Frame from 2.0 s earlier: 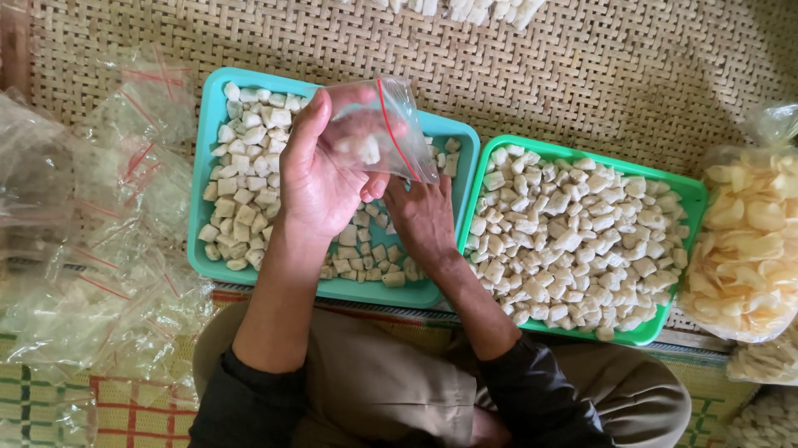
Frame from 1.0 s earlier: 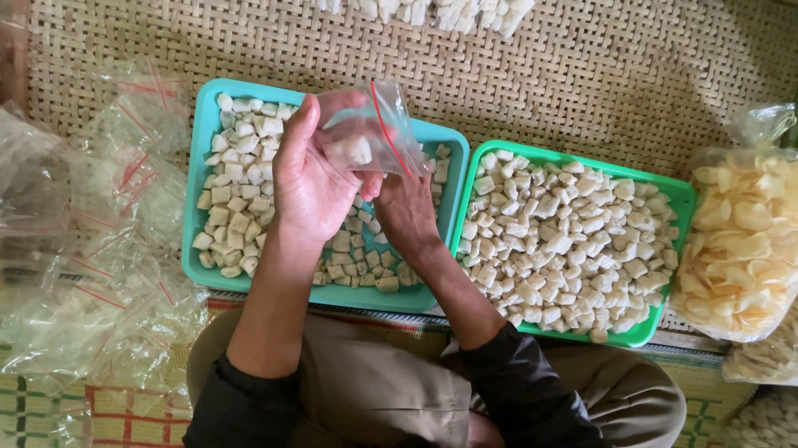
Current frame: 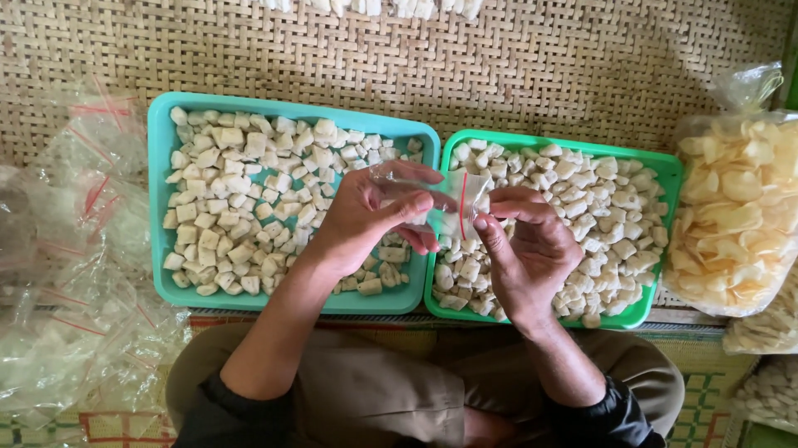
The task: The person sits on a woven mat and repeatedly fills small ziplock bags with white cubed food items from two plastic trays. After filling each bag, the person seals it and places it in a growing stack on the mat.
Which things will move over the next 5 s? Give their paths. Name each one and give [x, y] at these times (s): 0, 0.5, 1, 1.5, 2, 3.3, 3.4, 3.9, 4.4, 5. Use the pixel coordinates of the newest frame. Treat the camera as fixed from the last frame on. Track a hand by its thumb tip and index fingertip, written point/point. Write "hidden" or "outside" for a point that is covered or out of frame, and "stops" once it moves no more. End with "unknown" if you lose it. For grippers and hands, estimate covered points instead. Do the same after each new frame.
small clear ziplock bag with red seal: [436, 202] [415, 195] [414, 202] [405, 228] [406, 210] [406, 207] [407, 207] [411, 195] [416, 203] [344, 142]
left hand: [429, 206]/[442, 184] [425, 181]/[430, 166] [429, 189]/[435, 177] [427, 206]/[433, 204] [397, 166]/[404, 159] [385, 214]/[393, 143] [389, 215]/[395, 143] [395, 212]/[400, 143] [405, 174]/[427, 176] [299, 130]/[330, 121]
right hand: [473, 217]/[490, 212] [428, 227]/[443, 188] [456, 208]/[444, 192] [444, 232]/[412, 213] [442, 233]/[415, 203] [437, 243]/[406, 206] [434, 242]/[406, 209] [427, 232]/[408, 201] [434, 232]/[413, 190] [414, 211]/[405, 189]

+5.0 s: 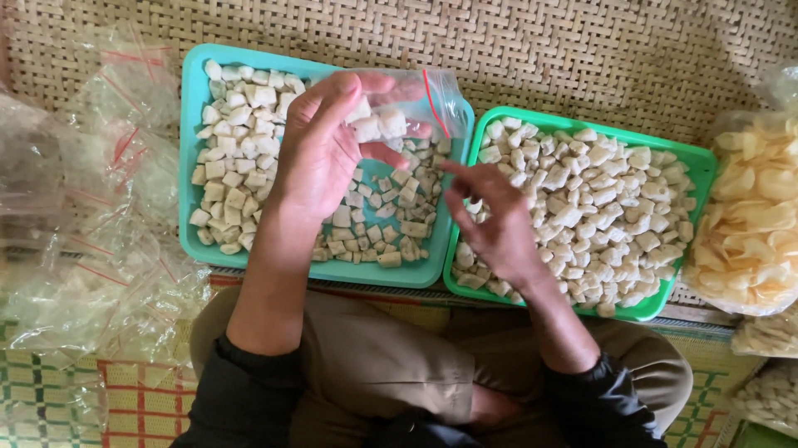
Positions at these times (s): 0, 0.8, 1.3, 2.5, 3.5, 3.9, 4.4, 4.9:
small clear ziplock bag with red seal: [401, 109] [384, 103] [469, 163] [457, 154] [441, 199] [437, 204] [434, 191] [444, 190]
white food cube: hidden [403, 185] [522, 175] [507, 180] [476, 194] hidden hidden hidden
left hand: [358, 93]/[389, 86] [350, 75]/[377, 78] [445, 127]/[467, 132] [469, 150]/[454, 125] [457, 202]/[464, 158] [463, 196]/[467, 191] [461, 171]/[463, 167] [449, 156]/[448, 157]
right hand: [449, 190]/[443, 166] [410, 199]/[409, 177] [526, 193]/[542, 168] [510, 191]/[522, 178] [476, 201]/[487, 186] [463, 204]/[465, 194] [458, 211]/[454, 189] [459, 196]/[450, 184]

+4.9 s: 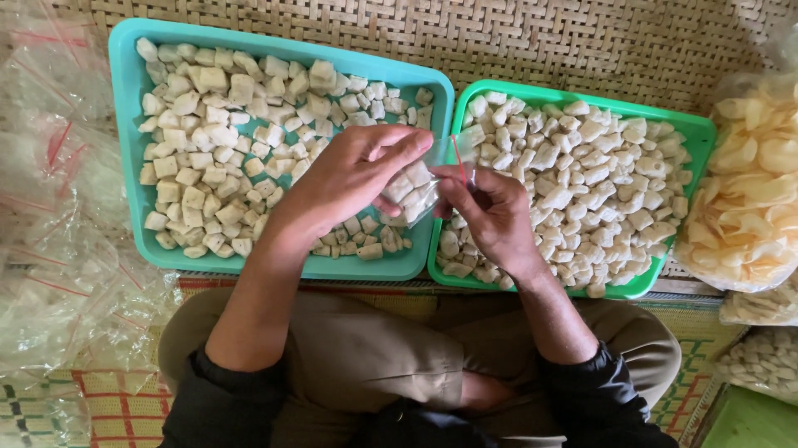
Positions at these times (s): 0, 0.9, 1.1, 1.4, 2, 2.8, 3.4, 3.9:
small clear ziplock bag with red seal: [424, 182] [448, 150] [446, 165] [423, 150] [334, 93] [380, 126] [424, 142] [413, 133]
white food cube: hidden hidden hidden hidden hidden [470, 154] [494, 142] [475, 142]
left hand: [427, 146]/[428, 143] [446, 145]/[442, 113] [449, 166]/[449, 144] [432, 140]/[436, 135] [314, 73]/[336, 66] [335, 77]/[391, 76] [411, 127]/[429, 102] [430, 132]/[428, 91]
right hand: [441, 187]/[431, 174] [443, 201]/[452, 152] [436, 219]/[448, 163] [443, 225]/[453, 165] [392, 203]/[355, 185] [471, 175]/[477, 153] [506, 160]/[515, 140] [483, 164]/[493, 145]

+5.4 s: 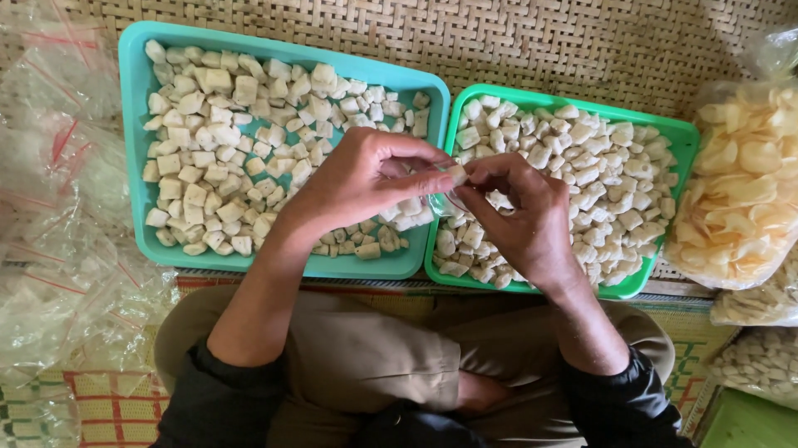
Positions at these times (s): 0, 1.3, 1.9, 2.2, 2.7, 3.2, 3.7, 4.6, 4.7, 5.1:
small clear ziplock bag with red seal: [421, 199] [424, 204] [425, 182] [418, 194] [426, 187] [426, 181] [422, 180] [355, 92] [357, 93] [368, 111]
left hand: [446, 190]/[453, 171] [450, 178]/[455, 176] [423, 153]/[426, 158] [427, 184]/[429, 168] [434, 197]/[429, 170] [426, 183]/[415, 185] [438, 190]/[444, 181] [286, 55]/[386, 47] [286, 55]/[387, 51] [325, 67]/[400, 74]
right hand: [455, 190]/[474, 177] [455, 200]/[426, 198] [439, 183]/[429, 167] [438, 198]/[419, 184] [442, 198]/[425, 169] [456, 191]/[441, 155] [452, 190]/[437, 174] [379, 188]/[364, 174] [397, 181]/[371, 158] [391, 184]/[370, 172]

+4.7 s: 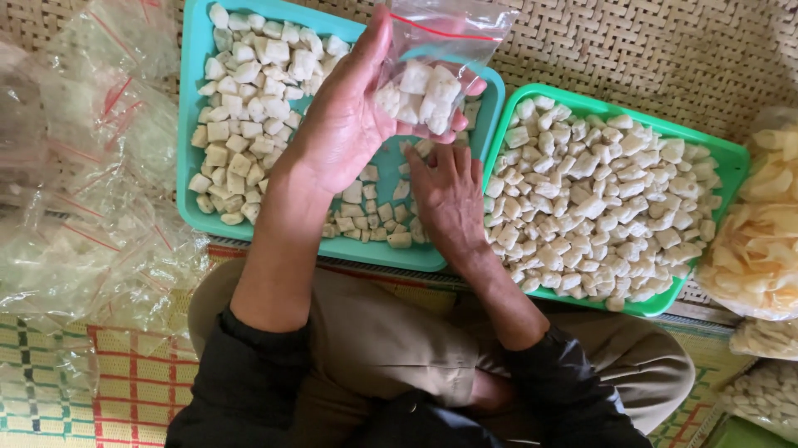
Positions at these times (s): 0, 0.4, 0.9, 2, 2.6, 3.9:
small clear ziplock bag with red seal: [433, 72] [440, 92] [456, 119] [457, 196] [447, 202] [478, 178]
left hand: [377, 24]/[465, 33] [414, 40]/[471, 58] [451, 68]/[490, 95] [486, 160]/[450, 195] [490, 193]/[495, 145] [488, 185]/[508, 102]
right hand: [435, 171]/[412, 144] [427, 173]/[409, 158] [548, 176]/[576, 146] [470, 193]/[487, 176] [471, 189]/[471, 166] [508, 172]/[503, 159]

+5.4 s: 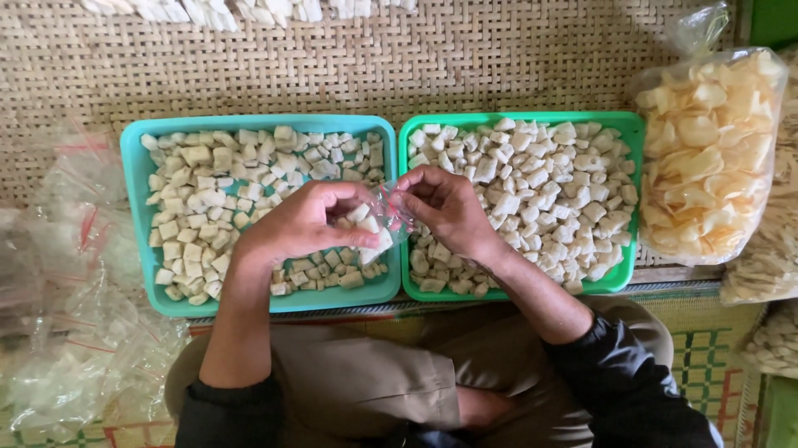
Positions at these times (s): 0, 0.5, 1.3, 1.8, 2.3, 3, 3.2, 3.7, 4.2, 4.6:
small clear ziplock bag with red seal: [378, 224] [294, 164] [281, 152] [287, 159] [339, 203] [380, 217] [381, 217] [387, 210] [368, 214] [328, 176]
left hand: [382, 241]/[380, 218] [247, 158]/[303, 160] [180, 128]/[295, 96] [214, 127]/[320, 115] [306, 172]/[384, 189] [373, 181]/[409, 189] [398, 225]/[407, 174] [401, 224]/[415, 170] [396, 227]/[409, 187] [353, 182]/[356, 161]
right hand: [396, 198]/[394, 189] [368, 238]/[360, 228] [327, 245]/[315, 239] [322, 229]/[316, 223] [406, 199]/[419, 191] [398, 221]/[410, 208] [405, 212]/[416, 196] [409, 214]/[414, 179] [405, 225]/[413, 178] [417, 185]/[414, 149]

